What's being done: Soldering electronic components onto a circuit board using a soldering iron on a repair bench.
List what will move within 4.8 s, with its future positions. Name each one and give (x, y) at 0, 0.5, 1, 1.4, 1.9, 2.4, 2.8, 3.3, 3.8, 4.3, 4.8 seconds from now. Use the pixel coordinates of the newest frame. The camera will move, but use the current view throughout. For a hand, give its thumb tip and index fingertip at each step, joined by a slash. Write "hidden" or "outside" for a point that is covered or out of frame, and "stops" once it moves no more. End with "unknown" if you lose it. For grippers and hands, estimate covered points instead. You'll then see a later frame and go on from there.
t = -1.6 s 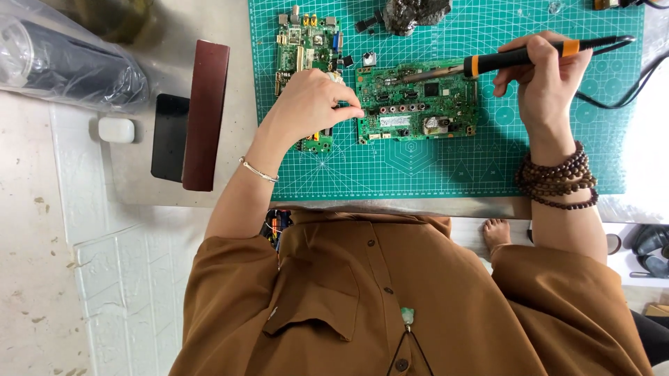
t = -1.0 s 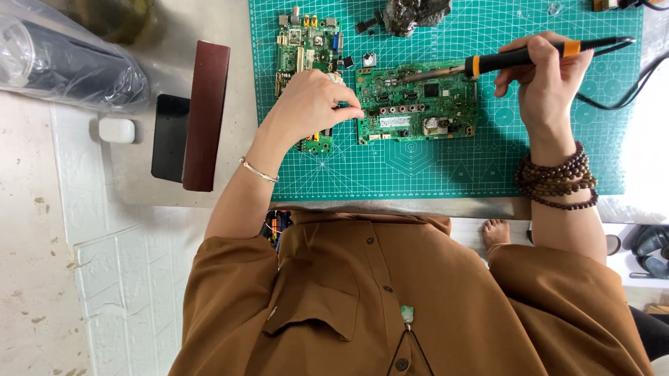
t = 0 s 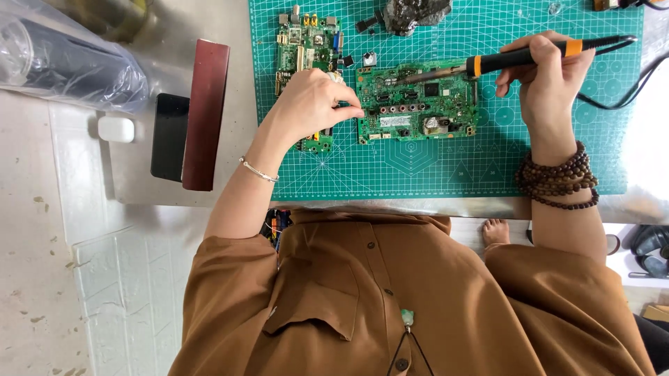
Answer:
right hand: (533, 35)/(510, 55) (533, 36)/(509, 56) (533, 36)/(509, 54) (535, 35)/(507, 53) (533, 36)/(506, 55) (533, 36)/(507, 56) (537, 35)/(523, 50) (537, 34)/(514, 54) (538, 34)/(517, 54) (537, 35)/(522, 49) (539, 36)/(520, 55)

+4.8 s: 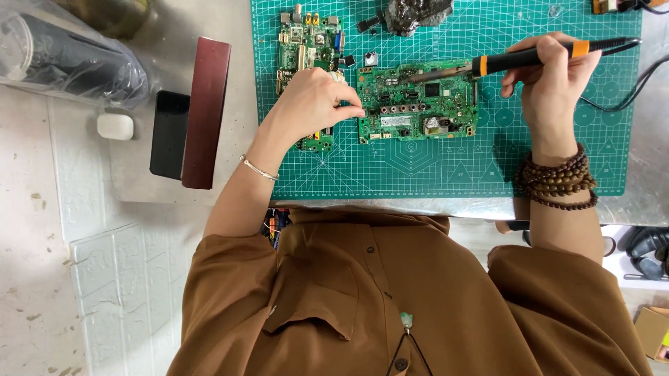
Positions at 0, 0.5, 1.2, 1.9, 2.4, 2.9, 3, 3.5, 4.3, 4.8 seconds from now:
right hand: (540, 37)/(521, 57) (535, 37)/(518, 52) (531, 37)/(511, 55) (535, 35)/(515, 53) (538, 36)/(519, 52) (530, 36)/(508, 56) (533, 36)/(511, 56) (536, 35)/(512, 55) (534, 34)/(510, 57) (540, 36)/(533, 49)

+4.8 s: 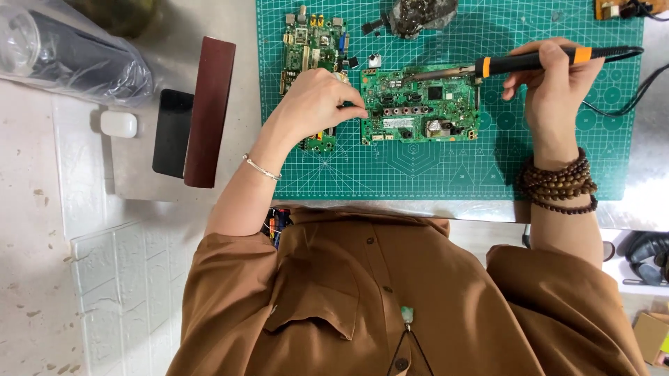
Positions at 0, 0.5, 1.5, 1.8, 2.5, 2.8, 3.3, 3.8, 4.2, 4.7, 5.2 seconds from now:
right hand: (544, 42)/(536, 54) (542, 42)/(517, 61) (538, 42)/(513, 61) (541, 42)/(517, 61) (539, 42)/(515, 63) (546, 40)/(520, 60) (536, 42)/(511, 62) stops

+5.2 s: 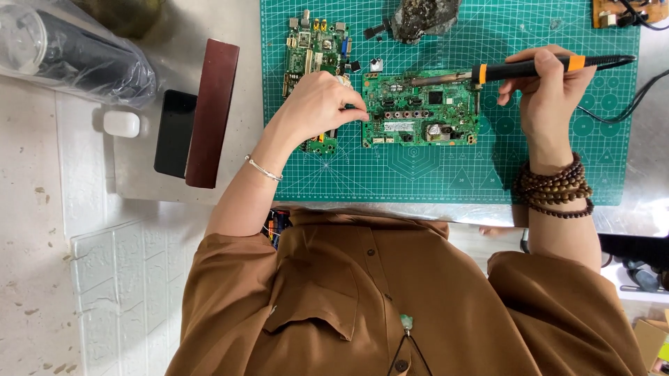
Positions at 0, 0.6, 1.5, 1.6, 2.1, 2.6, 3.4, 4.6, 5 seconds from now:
black and orange soldering iron: (511, 70) (507, 71) (506, 71) (507, 70) (507, 71) (501, 73) (500, 72) (497, 73) (504, 73)
right hand: (537, 48)/(512, 67) (533, 49)/(510, 68) (533, 49)/(509, 66) (535, 49)/(510, 66) (534, 51)/(509, 68) (527, 52)/(503, 67) (526, 52)/(502, 66) (523, 53)/(496, 67) (528, 53)/(505, 68)

